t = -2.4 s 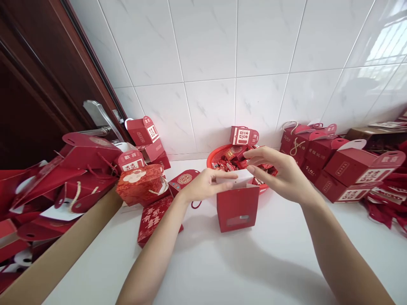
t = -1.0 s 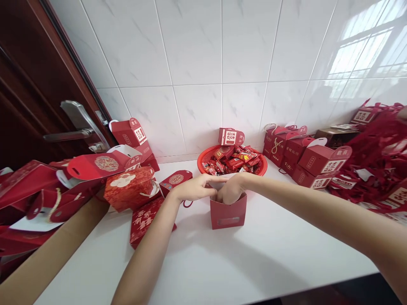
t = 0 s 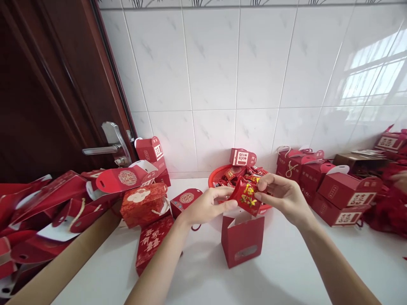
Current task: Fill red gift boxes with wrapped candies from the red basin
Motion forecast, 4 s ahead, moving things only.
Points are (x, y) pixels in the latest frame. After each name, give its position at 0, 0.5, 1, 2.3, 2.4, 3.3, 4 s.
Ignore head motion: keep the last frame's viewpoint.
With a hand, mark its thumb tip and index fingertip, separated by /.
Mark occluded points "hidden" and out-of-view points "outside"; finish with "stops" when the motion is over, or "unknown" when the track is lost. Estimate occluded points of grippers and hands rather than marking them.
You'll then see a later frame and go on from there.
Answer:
red gift box with window: (243, 239) (243, 239) (243, 239) (243, 235) (243, 236) (245, 223) (248, 221)
left hand: (240, 201)/(245, 195) (244, 198)/(244, 197) (246, 208)/(245, 194) (234, 217)/(243, 210) (234, 215)/(243, 209) (239, 207)/(247, 196) (232, 190)/(233, 193)
right hand: (254, 192)/(261, 191) (254, 183)/(252, 182) (255, 201)/(245, 194) (243, 214)/(242, 225) (243, 212)/(238, 218) (253, 202)/(244, 184) (255, 190)/(244, 189)

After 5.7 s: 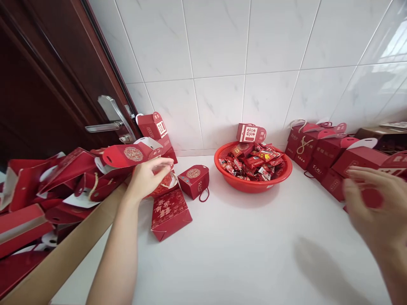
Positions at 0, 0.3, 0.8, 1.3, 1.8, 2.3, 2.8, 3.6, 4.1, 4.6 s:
red floral gift box with gold characters: (170, 212) (170, 212) (206, 242) (240, 203) (265, 211) (259, 209) stops
left hand: (173, 167)/(173, 163) (178, 182)/(179, 180) (207, 259)/(209, 223) (218, 189)/(240, 182) (266, 180)/(259, 183) (257, 180)/(255, 182) (246, 158)/(243, 162) (256, 171)/(250, 172) (255, 162)/(248, 159) (248, 150)/(245, 151)
right hand: (347, 178)/(340, 169) (252, 199)/(243, 199) (241, 210)/(237, 209) (270, 183)/(255, 189) (286, 179)/(281, 193) (274, 183)/(264, 188) (272, 147)/(269, 149) (251, 165)/(249, 160) (253, 154)/(262, 163) (254, 155)/(256, 159)

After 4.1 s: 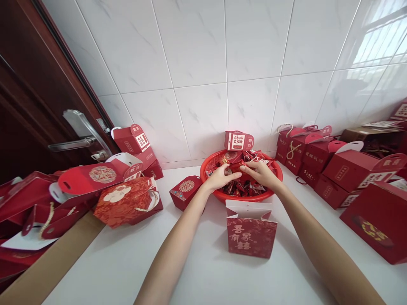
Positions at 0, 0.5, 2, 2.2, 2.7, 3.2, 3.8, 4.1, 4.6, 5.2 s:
small dark red candy with white label: hidden hidden hidden hidden (242, 172) (242, 166) (241, 161) (244, 161) (244, 161) (239, 161)
left hand: (244, 175)/(237, 170) (234, 163)/(233, 163) (253, 197)/(259, 189) (250, 195)/(261, 189) (248, 176)/(250, 171) (240, 169)/(241, 161) (240, 167)/(238, 156) (238, 167)/(238, 159) (233, 163)/(236, 160) (232, 161)/(231, 157)
right hand: (240, 167)/(251, 176) (241, 168)/(245, 171) (266, 150)/(268, 154) (266, 150)/(268, 155) (267, 150)/(270, 156) (263, 149)/(268, 159) (250, 160)/(254, 151) (249, 163)/(254, 153) (250, 162)/(256, 153) (251, 156)/(252, 150)

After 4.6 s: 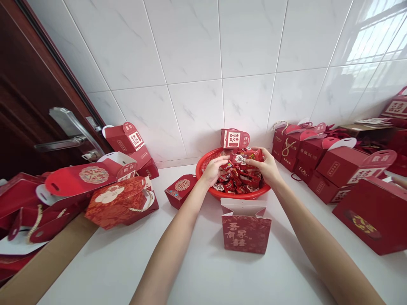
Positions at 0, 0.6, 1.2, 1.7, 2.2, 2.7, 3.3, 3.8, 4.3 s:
red snack packet with yellow lettering: (253, 156) (251, 152) (246, 153) (257, 148) (271, 149) (272, 152) (276, 151) stops
small dark red candy with white label: (240, 158) (234, 159) (233, 163) (241, 160) (254, 165) (253, 168) (256, 168) (256, 166) (257, 163)
left hand: (229, 161)/(232, 158) (227, 159)/(227, 155) (226, 167)/(228, 165) (228, 166)/(226, 164) (239, 188)/(243, 180) (228, 185)/(234, 179) (234, 192)/(240, 191) (239, 193)/(247, 189) (231, 176)/(230, 171)
right hand: (245, 160)/(251, 150) (245, 154)/(247, 148) (240, 157)/(242, 148) (247, 155)/(255, 140) (262, 159)/(266, 139) (262, 162)/(264, 141) (265, 162)/(266, 140) (264, 161)/(264, 141) (266, 158)/(266, 140)

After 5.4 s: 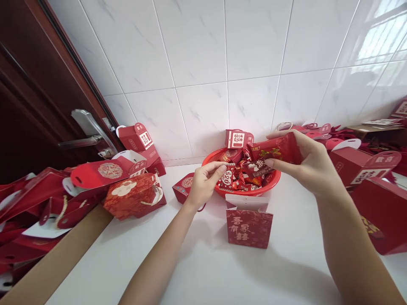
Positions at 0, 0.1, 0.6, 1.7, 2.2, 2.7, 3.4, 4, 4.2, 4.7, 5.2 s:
red floral gift box with gold characters: (249, 226) (249, 226) (249, 226) (249, 224) (246, 214) (246, 216) (246, 217) (246, 219) (245, 219) (245, 217) (244, 211)
red snack packet with yellow lettering: (276, 150) (275, 153) (279, 152) (267, 161) (255, 168) (256, 168) (245, 191) (251, 200) (249, 202) hidden hidden
small dark red candy with white label: (259, 165) (258, 169) (261, 169) (254, 177) (245, 185) hidden hidden hidden hidden hidden hidden
small red candy marked 520: (227, 177) (230, 182) (243, 195) hidden hidden hidden hidden hidden hidden hidden hidden
left hand: (228, 167)/(230, 166) (229, 171)/(232, 170) (238, 187)/(243, 187) (239, 200)/(242, 198) (238, 207)/(239, 196) (239, 207)/(238, 193) (240, 208)/(242, 194) (239, 210)/(239, 193) (239, 208)/(239, 193) (239, 202)/(238, 194) (234, 198)/(243, 179)
right hand: (266, 160)/(267, 141) (266, 162)/(266, 141) (269, 162)/(272, 141) (259, 171)/(256, 152) (247, 179)/(246, 169) (248, 172)/(247, 167) (248, 189)/(246, 178) (258, 201)/(257, 199) (251, 200)/(255, 207) (250, 189)/(250, 197) (252, 179)/(257, 185)

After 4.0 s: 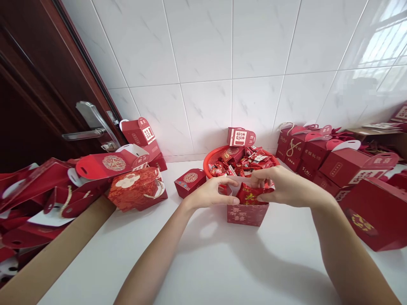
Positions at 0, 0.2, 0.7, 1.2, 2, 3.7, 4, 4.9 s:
red floral gift box with gold characters: (247, 213) (246, 212) (246, 210) (245, 205) (252, 210) (357, 212) stops
red gift box with rounded flaps and gold emblem: (107, 167) (107, 167) (107, 167) (107, 167) (107, 167) (102, 167) (135, 179) (252, 221)
left hand: (241, 204)/(240, 188) (240, 202)/(240, 188) (240, 196)/(239, 190) (235, 193)/(244, 175) (243, 196)/(246, 198) (105, 160)/(79, 153) unknown
right hand: (259, 196)/(258, 194) (252, 195)/(256, 201) (252, 184)/(251, 192) (254, 175)/(258, 181) (264, 194)/(269, 201) (260, 197)/(258, 198) (257, 203)/(254, 205) (257, 211)/(246, 198)

